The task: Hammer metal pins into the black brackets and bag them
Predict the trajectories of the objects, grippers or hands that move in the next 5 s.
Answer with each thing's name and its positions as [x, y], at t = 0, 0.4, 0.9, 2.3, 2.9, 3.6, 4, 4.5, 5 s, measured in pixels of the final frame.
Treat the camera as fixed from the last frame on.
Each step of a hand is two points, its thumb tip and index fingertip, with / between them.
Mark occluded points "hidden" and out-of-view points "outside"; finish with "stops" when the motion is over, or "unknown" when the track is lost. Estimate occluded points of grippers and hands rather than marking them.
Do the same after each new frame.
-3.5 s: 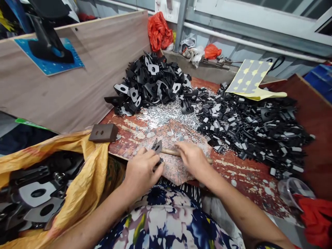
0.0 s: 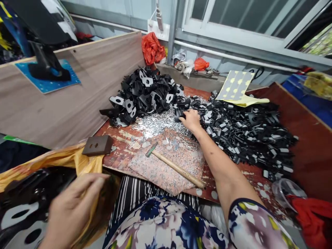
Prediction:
black bracket with grey pad: [180, 114] [155, 171] [167, 171] [164, 164] [163, 161] [160, 165] [156, 163] [149, 168] [143, 176]
small black clip: hidden hidden hidden [163, 171] [164, 174] [153, 172] [152, 171] hidden hidden
left hand: [114, 184]/[116, 181] [155, 164]/[157, 161] [161, 172]/[164, 170] [165, 171]/[163, 176] [167, 178]/[163, 182] [154, 168]/[152, 174] [153, 160]/[155, 165] [150, 162]/[152, 167] [146, 178]/[143, 172]
right hand: [181, 116]/[183, 113] [164, 169]/[162, 171] [212, 136]/[204, 132] [173, 166]/[164, 164] [170, 172]/[173, 173] [185, 143]/[179, 140] [161, 164]/[158, 154] [152, 174]/[147, 171] [150, 175]/[154, 181]

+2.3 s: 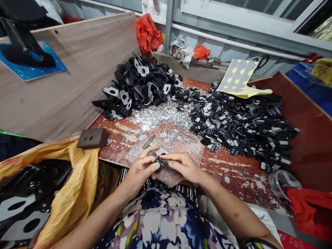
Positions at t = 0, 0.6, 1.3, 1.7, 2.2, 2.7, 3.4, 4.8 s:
wooden-handled hammer: [169, 154] [169, 154] [169, 154] [169, 154] [169, 154] [169, 154] [166, 155] [173, 161]
black bracket with grey pad: [161, 156] [160, 154] [157, 157] [152, 155] [147, 159] [142, 166] [135, 170] hidden
small black clip: [160, 163] [161, 166] [150, 164] [148, 163] hidden hidden hidden hidden
left hand: [161, 163]/[160, 168] [164, 170]/[160, 174] [150, 160]/[148, 166] [150, 152]/[152, 158] [146, 154]/[149, 160] [142, 170]/[140, 164] [133, 158]/[135, 168] [97, 173]/[98, 170]
right hand: [170, 158]/[161, 156] [167, 164]/[170, 165] [183, 135]/[177, 133] [158, 156]/[154, 146] [148, 166]/[143, 163] [147, 167]/[151, 173] [179, 166]/[172, 154] [171, 92]/[162, 90]

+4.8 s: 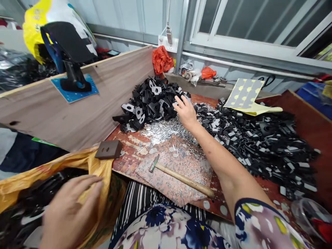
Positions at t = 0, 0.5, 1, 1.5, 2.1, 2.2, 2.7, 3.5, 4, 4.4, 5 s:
black bracket with grey pad: hidden [164, 166] [175, 176] [169, 179] [170, 181] [171, 182] [180, 177] [177, 174] [168, 165] [168, 169] [159, 168]
small black clip: hidden hidden hidden hidden [206, 169] [203, 170] [199, 172] stops
small black clip: hidden hidden hidden hidden hidden hidden [207, 167] [176, 180] [169, 176] [163, 181] [152, 175]
left hand: [113, 186]/[113, 183] [162, 167]/[163, 162] [170, 177]/[169, 174] [165, 184]/[165, 181] [168, 184]/[165, 182] [168, 185]/[165, 182] [179, 184]/[176, 188] [177, 179]/[178, 183] [174, 183]/[171, 184] [171, 181]/[163, 190] [151, 170]/[151, 176]
right hand: [181, 110]/[173, 108] [173, 164]/[167, 165] [219, 150]/[216, 149] [222, 149]/[220, 148] [208, 173]/[203, 166] [206, 176]/[202, 169] [208, 170]/[200, 166] [182, 182]/[174, 177] [186, 167]/[186, 169] [180, 163]/[179, 166] [181, 150]/[177, 150]

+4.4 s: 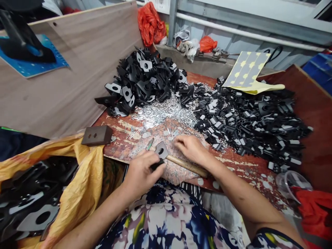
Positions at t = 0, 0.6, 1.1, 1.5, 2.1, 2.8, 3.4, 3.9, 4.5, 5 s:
wooden-handled hammer: [177, 160] [177, 160] hidden hidden hidden [162, 159] [146, 166] [161, 157] [172, 163] [172, 163]
black bracket with grey pad: [161, 152] [151, 151] [149, 150] [147, 150] [150, 151] [129, 176] [138, 168] hidden hidden hidden
small black clip: [157, 164] [144, 160] [145, 160] hidden hidden hidden hidden hidden hidden hidden
left hand: [164, 164]/[156, 173] [142, 154]/[143, 161] [145, 151]/[148, 156] [141, 152]/[146, 157] [145, 152]/[148, 157] [122, 168]/[128, 163] [130, 156]/[135, 166] unknown
right hand: [175, 146]/[173, 149] [175, 133]/[171, 134] [150, 156]/[146, 159] [149, 158]/[147, 164] [149, 162]/[148, 166] [165, 158]/[166, 155] [164, 164]/[154, 153] [170, 158]/[161, 149] [169, 102]/[163, 100] [167, 141]/[161, 140]

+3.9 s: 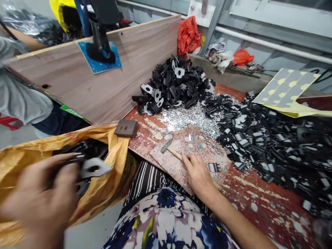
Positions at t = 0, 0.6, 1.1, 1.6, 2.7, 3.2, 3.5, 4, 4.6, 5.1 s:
wooden-handled hammer: [187, 163] [205, 173] stops
plain black bracket: hidden hidden [186, 146] [181, 159] [199, 165] [199, 164] [194, 163] [196, 161] [192, 167] [184, 157]
small black clip: [213, 167] [213, 167] [214, 167] [214, 167] [201, 166] [197, 172] [189, 169] [191, 169] [184, 172] [174, 162]
right hand: [189, 165]/[181, 154] [197, 110]/[190, 106] [191, 148]/[185, 145] [220, 170]/[217, 162] [209, 163]/[202, 160] [204, 171]/[195, 166] [202, 171]/[194, 165] [209, 164]/[206, 164] [203, 142]/[199, 144] [201, 159]/[200, 161]

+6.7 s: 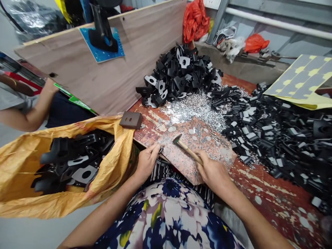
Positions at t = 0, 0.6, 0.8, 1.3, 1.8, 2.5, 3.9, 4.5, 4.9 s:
wooden-handled hammer: [196, 158] [190, 152] [188, 154] [205, 155] stops
plain black bracket: [162, 159] [161, 158] [161, 158] [269, 130] hidden hidden hidden hidden hidden
black bracket with grey pad: hidden hidden hidden hidden hidden [198, 159] [210, 157] [204, 156] [198, 149]
small black clip: hidden hidden hidden hidden hidden hidden [211, 162] [202, 162] [195, 156]
left hand: [161, 146]/[162, 151] [158, 146]/[161, 152] [155, 144]/[160, 147] [177, 146]/[176, 144] [179, 148]/[178, 149] [194, 157]/[193, 162] [211, 164]/[206, 166] [205, 161]/[201, 165] [198, 158]/[195, 160]
right hand: [199, 163]/[195, 155] [194, 162]/[189, 147] [193, 160]/[188, 151] [273, 140]/[256, 139] [227, 100]/[219, 98] [238, 149]/[229, 141] [222, 159]/[216, 157] [207, 163]/[201, 157] [235, 152]/[229, 149]

